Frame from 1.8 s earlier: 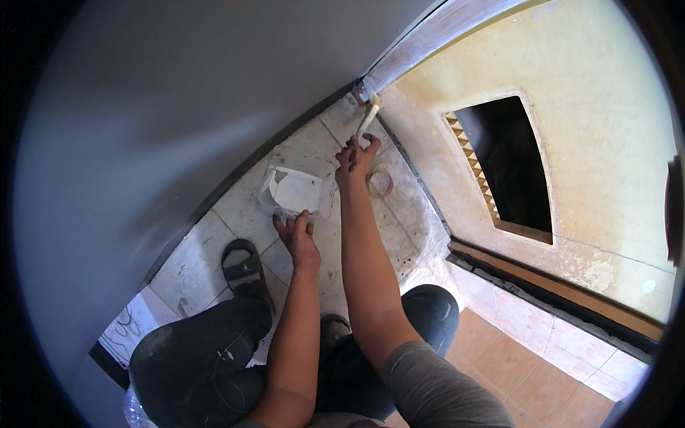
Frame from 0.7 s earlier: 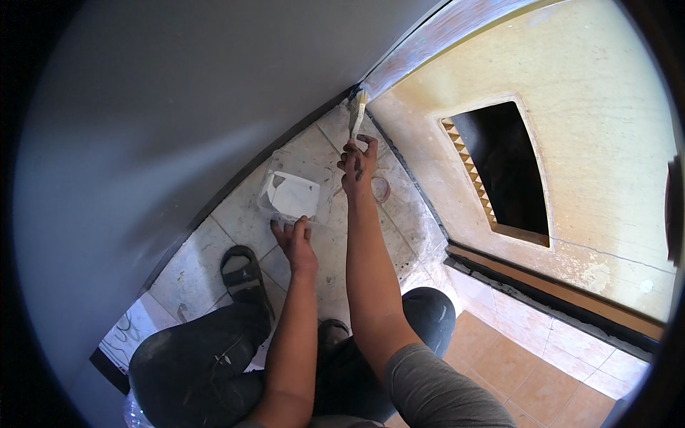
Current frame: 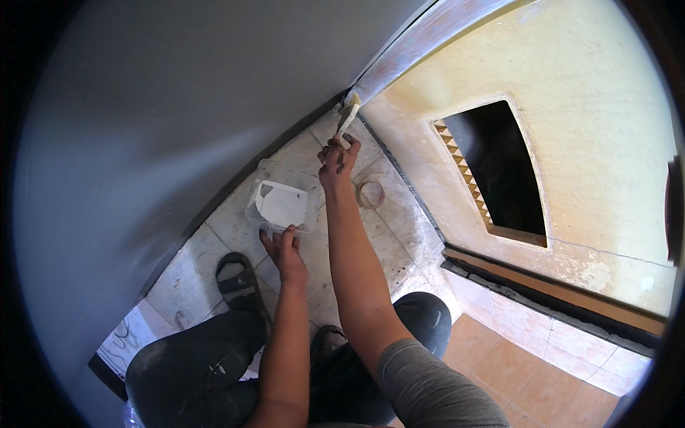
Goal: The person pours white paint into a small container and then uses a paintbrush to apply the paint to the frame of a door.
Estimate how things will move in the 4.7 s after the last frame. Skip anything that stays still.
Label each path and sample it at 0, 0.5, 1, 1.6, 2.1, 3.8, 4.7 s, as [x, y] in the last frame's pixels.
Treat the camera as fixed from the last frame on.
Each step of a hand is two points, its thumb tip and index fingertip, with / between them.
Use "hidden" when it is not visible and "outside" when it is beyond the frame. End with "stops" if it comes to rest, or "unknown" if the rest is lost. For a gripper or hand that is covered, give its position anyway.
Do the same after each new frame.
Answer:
right hand: [332, 137]/[344, 135] [326, 134]/[337, 129] [326, 146]/[336, 143] [339, 140]/[350, 135] [334, 151]/[343, 150] [334, 146]/[344, 141] [337, 154]/[343, 150]

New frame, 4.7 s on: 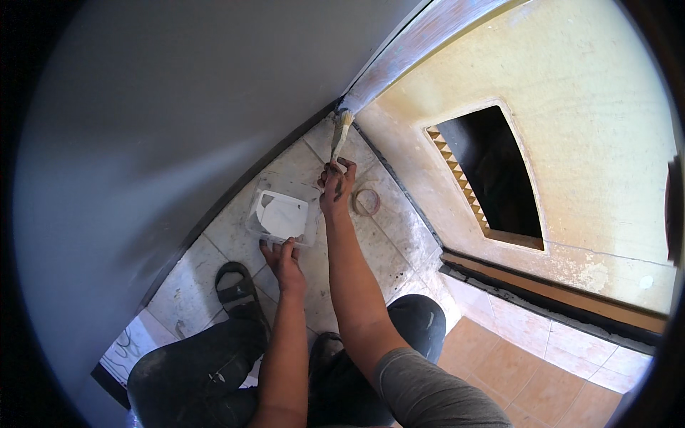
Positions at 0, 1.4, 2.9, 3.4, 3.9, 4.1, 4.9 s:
paintbrush with pale handle: [341, 134] [336, 126] [342, 125] [346, 107] [381, 102] [354, 119] [458, 136]
clear plastic paint container: [283, 214] [278, 217] [280, 223] [283, 222] [293, 223] [293, 220] [296, 216]
left hand: [289, 241]/[266, 232] [286, 244]/[263, 234] [296, 245]/[270, 243] [300, 245]/[274, 240] [310, 244]/[284, 239] [313, 243]/[285, 236] [310, 241]/[284, 234]
right hand: [331, 163]/[337, 159] [326, 149]/[331, 147] [348, 132]/[353, 125] [354, 109]/[356, 108] [392, 101]/[403, 89] [369, 115]/[376, 103] [503, 175]/[503, 157]

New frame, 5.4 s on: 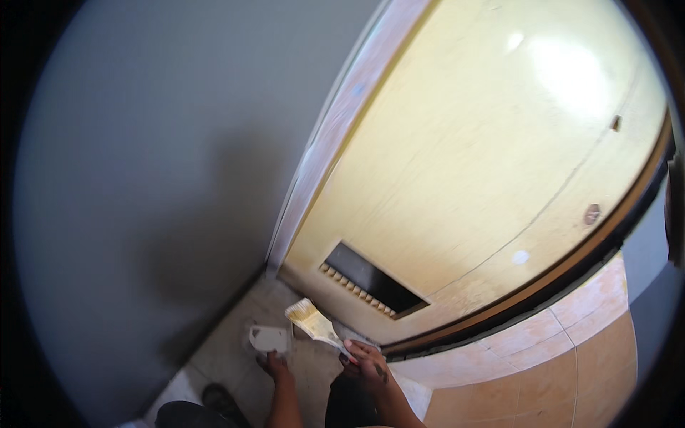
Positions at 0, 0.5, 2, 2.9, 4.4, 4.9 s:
paintbrush with pale handle: [317, 326] [399, 306] hidden hidden hidden hidden
clear plastic paint container: [268, 339] [255, 357] [590, 176] [604, 240] [494, 361] hidden
left hand: [270, 350]/[253, 350] [246, 303]/[226, 287] [562, 104]/[512, 115] [648, 217]/[586, 249] unknown
right hand: [343, 341]/[339, 351] [522, 340]/[460, 349] unknown

